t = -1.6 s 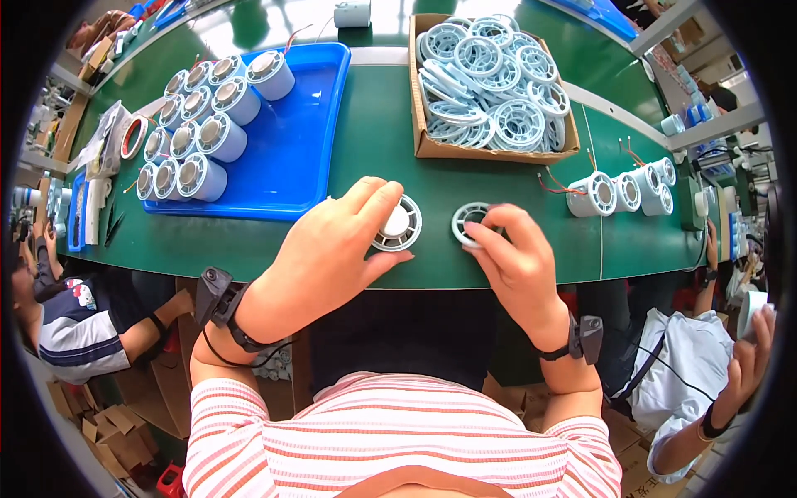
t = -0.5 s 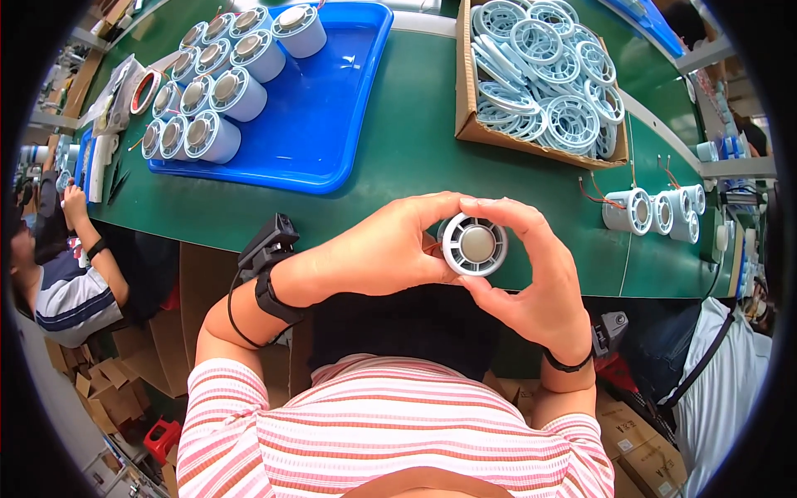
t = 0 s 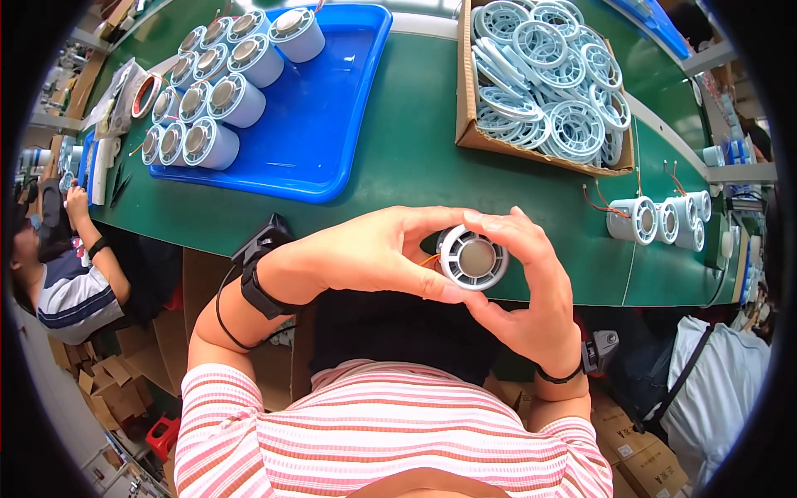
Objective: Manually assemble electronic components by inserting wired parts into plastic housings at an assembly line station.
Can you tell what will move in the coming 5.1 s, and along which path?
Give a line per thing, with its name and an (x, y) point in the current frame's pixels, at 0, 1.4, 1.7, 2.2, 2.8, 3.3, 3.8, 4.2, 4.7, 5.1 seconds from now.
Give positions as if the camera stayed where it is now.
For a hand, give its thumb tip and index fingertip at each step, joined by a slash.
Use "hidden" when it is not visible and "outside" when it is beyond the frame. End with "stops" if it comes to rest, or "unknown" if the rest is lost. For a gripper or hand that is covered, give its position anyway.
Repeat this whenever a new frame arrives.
light blue cylindrical motor housing: (471, 255) (475, 260) (597, 214) (654, 207) stops
light blue cylindrical motor housing: (296, 34) (296, 34) (306, 40) (323, 57) (432, 234) (443, 250) (481, 265) (482, 267) (478, 269) (620, 219)
light blue spoked plastic ring: (474, 256) (479, 263) (609, 212) (664, 209) stops
light blue spoked plastic ring: hidden hidden hidden hidden (574, 162) (511, 250) (485, 268) (486, 268) (480, 272) (635, 217)
left hand: (460, 293)/(491, 222) (449, 214)/(452, 176) (296, 55)/(317, 16) (308, 81)/(340, 28) (427, 248)/(450, 187) (439, 283)/(455, 216) (477, 289)/(492, 224) (477, 269)/(495, 229) (483, 257)/(495, 231) (278, 64)/(267, 38)
right hand: (466, 286)/(483, 223) (468, 273)/(476, 218) (570, 222)/(607, 182) (632, 204)/(666, 184) (564, 183)/(584, 188) (496, 272)/(507, 237) (471, 288)/(498, 228) (468, 293)/(500, 242) (472, 285)/(491, 236) (598, 206)/(626, 175)

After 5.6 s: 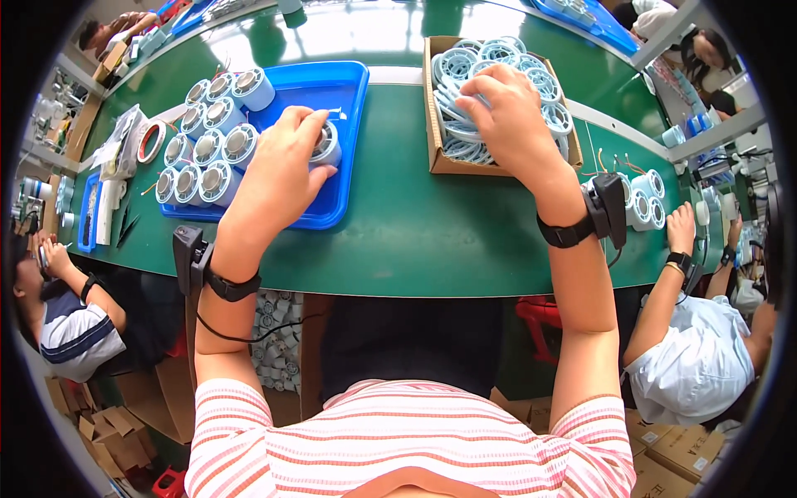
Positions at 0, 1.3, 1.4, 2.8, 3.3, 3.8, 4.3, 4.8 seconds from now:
light blue cylindrical motor housing: (320, 143) (453, 248) (453, 247) (498, 233) (585, 190) (612, 185) stops
light blue cylindrical motor housing: (220, 183) (220, 183) (220, 183) (220, 183) (226, 185) (234, 186) (301, 201) (421, 248)
light blue spoked plastic ring: hidden (454, 247) (454, 246) (507, 230) (596, 185) (624, 181) stops
light blue spoked plastic ring: hidden hidden hidden hidden hidden hidden (552, 136) (486, 249)
left hand: (326, 164)/(330, 119) (452, 281)/(457, 218) (452, 280)/(457, 218) (367, 216)/(363, 177) (219, 207)/(219, 160) (232, 203)/(230, 157) (298, 227)/(286, 170) (426, 278)/(429, 223)
right hand: (467, 96)/(469, 91) (451, 275)/(471, 201) (451, 275)/(470, 203) (498, 248)/(503, 205) (577, 200)/(600, 175) (605, 180)/(620, 159) (553, 161)/(564, 147) (477, 275)/(484, 245)

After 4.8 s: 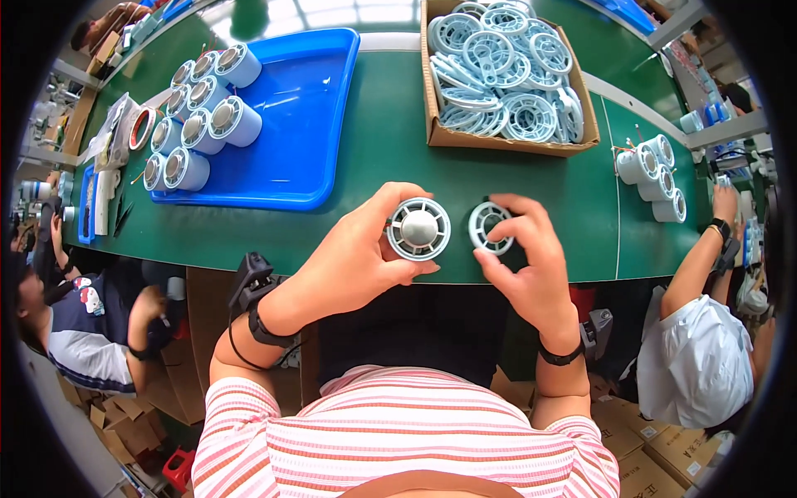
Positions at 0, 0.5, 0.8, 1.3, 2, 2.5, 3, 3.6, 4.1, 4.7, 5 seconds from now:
light blue cylindrical motor housing: (418, 229) (460, 235) (459, 238) (465, 236) (560, 201) (622, 177) (622, 177) (622, 177) (622, 177) hidden hidden
light blue cylindrical motor housing: (234, 122) (234, 122) (234, 122) (234, 122) (254, 118) (413, 232) (421, 229) (456, 242) (456, 248) (591, 191) (605, 193)
light blue cylindrical motor housing: (202, 132) (202, 132) (202, 132) (202, 132) (202, 132) (202, 132) (202, 132) (202, 132) (202, 132) (212, 128) (244, 133)
light blue spoked plastic ring: (492, 228) (466, 237) (465, 242) (471, 236) (565, 202) (635, 175) (635, 175) (635, 175) (635, 175) hidden hidden
light blue spoked plastic ring: hidden hidden hidden hidden (560, 115) (493, 213) (496, 217) (456, 241) (457, 247) (604, 189) (617, 190)
left hand: (424, 262)/(428, 201) (459, 269)/(463, 200) (452, 263)/(461, 201) (448, 236)/(456, 209) (248, 148)/(247, 91) (410, 260)/(414, 198) (432, 264)/(429, 198) (448, 272)/(466, 214) (449, 229)/(463, 214) (220, 134)/(207, 105) (237, 158)/(232, 111)
right hand: (481, 258)/(489, 227) (451, 258)/(469, 192) (450, 266)/(471, 212) (450, 260)/(466, 210) (552, 106)/(563, 96) (515, 232)/(515, 214) (487, 239)/(511, 184) (459, 275)/(459, 200) (463, 280)/(455, 211) (581, 207)/(592, 171) (552, 106)/(542, 83)

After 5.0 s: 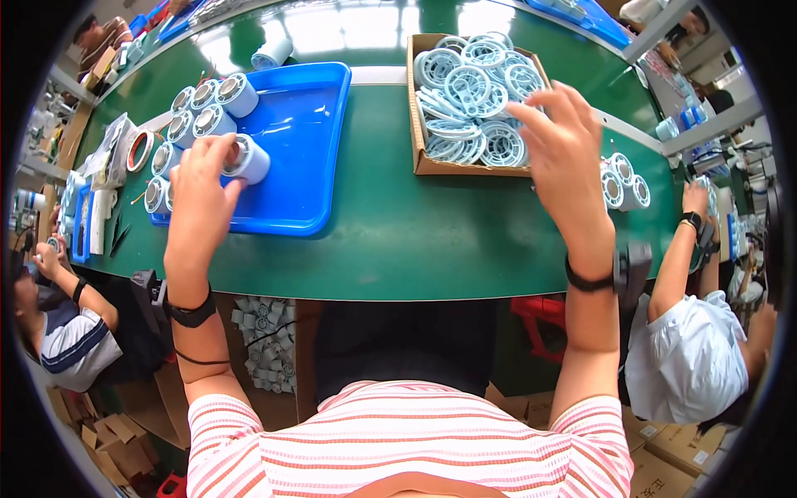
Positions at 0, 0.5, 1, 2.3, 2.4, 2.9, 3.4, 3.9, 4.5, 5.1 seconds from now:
light blue cylindrical motor housing: (244, 159) (300, 155) (393, 256) (448, 261) (447, 261) (448, 265) (502, 226) (574, 189) (643, 198) (640, 192)
light blue cylindrical motor housing: (237, 95) (237, 95) (237, 95) (237, 95) (237, 95) (237, 95) (237, 95) (237, 95) (237, 95) (263, 114)
light blue spoked plastic ring: hidden (510, 205) (476, 242) (450, 261) (450, 260) (450, 264) (505, 226) (582, 186) (616, 187) (649, 190)
left hand: (235, 184)/(232, 138) (306, 183)/(298, 129) (384, 282)/(415, 223) (447, 290)/(462, 235) (446, 289)/(462, 235) (444, 279)/(455, 239) (416, 254)/(414, 208) (405, 239)/(410, 226) (395, 249)/(396, 240) (263, 123)/(261, 84)
right hand: (529, 132)/(519, 111) (529, 193)/(520, 170) (469, 272)/(468, 223) (443, 297)/(442, 231) (445, 299)/(442, 232) (440, 303)/(441, 236) (480, 251)/(505, 201) (555, 202)/(591, 170) (637, 197)/(658, 179) (502, 120)/(497, 108)

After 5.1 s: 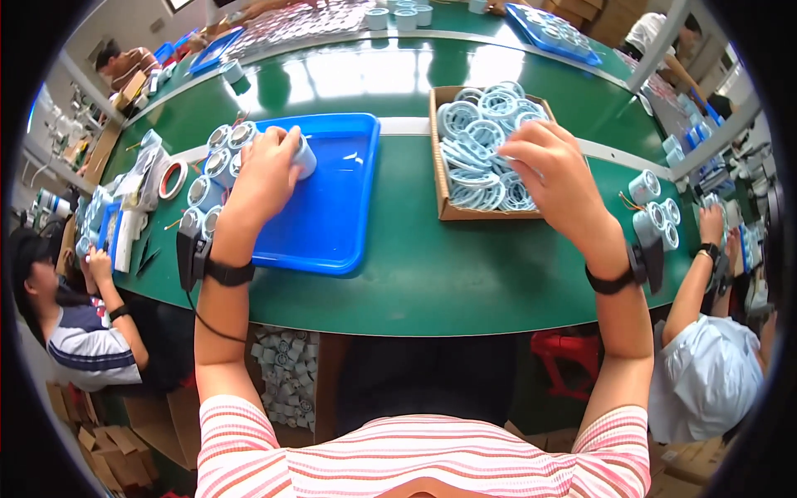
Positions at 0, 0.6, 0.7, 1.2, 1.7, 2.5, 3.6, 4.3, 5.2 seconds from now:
light blue cylindrical motor housing: (296, 157) (336, 189) (335, 194) (426, 281) (462, 293) (466, 300) (581, 238) hidden (595, 228)
light blue cylindrical motor housing: (253, 165) (253, 165) (253, 165) (253, 165) (253, 165) (253, 165) (256, 166) (414, 288) (463, 296)
light blue spoked plastic ring: hidden (504, 130) (521, 137) (500, 277) (465, 292) (469, 303) (595, 234) hidden (606, 222)
light blue spoked plastic ring: hidden hidden hidden hidden hidden hidden hidden (525, 184) (465, 294)
left hand: (296, 165)/(294, 128) (338, 216)/(334, 168) (345, 224)/(336, 175) (434, 306)/(421, 258) (466, 321)/(469, 271) (463, 332)/(479, 286) (238, 175)/(259, 140) (413, 309)/(426, 249) (462, 329)/(472, 276)
right hand: (517, 166)/(512, 155) (518, 150)/(512, 141) (536, 166)/(531, 156) (509, 294)/(509, 264) (469, 323)/(477, 259) (474, 330)/(464, 274) (577, 245)/(584, 213) (530, 216)/(533, 201) (463, 329)/(476, 267)

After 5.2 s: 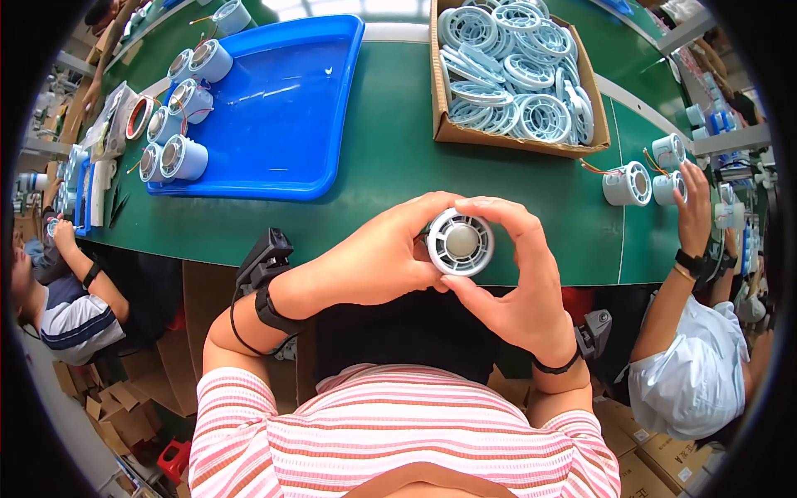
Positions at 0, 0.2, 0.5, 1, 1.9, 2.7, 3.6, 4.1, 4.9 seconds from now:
light blue cylindrical motor housing: (458, 240) (458, 242) (458, 244) (460, 244) (604, 177) (644, 176) stops
light blue cylindrical motor housing: (183, 158) (183, 158) (183, 158) (183, 158) (187, 157) (244, 120) (416, 226) (444, 232) (460, 249)
light blue spoked plastic ring: (461, 242) (460, 243) (460, 243) (463, 243) (618, 174) (655, 174) stops
light blue spoked plastic ring: hidden hidden hidden hidden hidden hidden (489, 231) (497, 239) (465, 251)
left hand: (453, 277)/(470, 214) (454, 275)/(474, 212) (450, 265)/(474, 210) (452, 230)/(476, 209) (196, 169)/(194, 138) (241, 154)/(239, 104) (428, 261)/(426, 194) (451, 266)/(458, 197) (456, 244)/(472, 215)
right hand: (455, 279)/(478, 207) (454, 277)/(473, 207) (458, 280)/(476, 216) (457, 278)/(478, 218) (601, 189)/(616, 154) (543, 87)/(543, 74) (478, 254)/(511, 201) (480, 262)/(516, 196) (463, 279)/(467, 209)

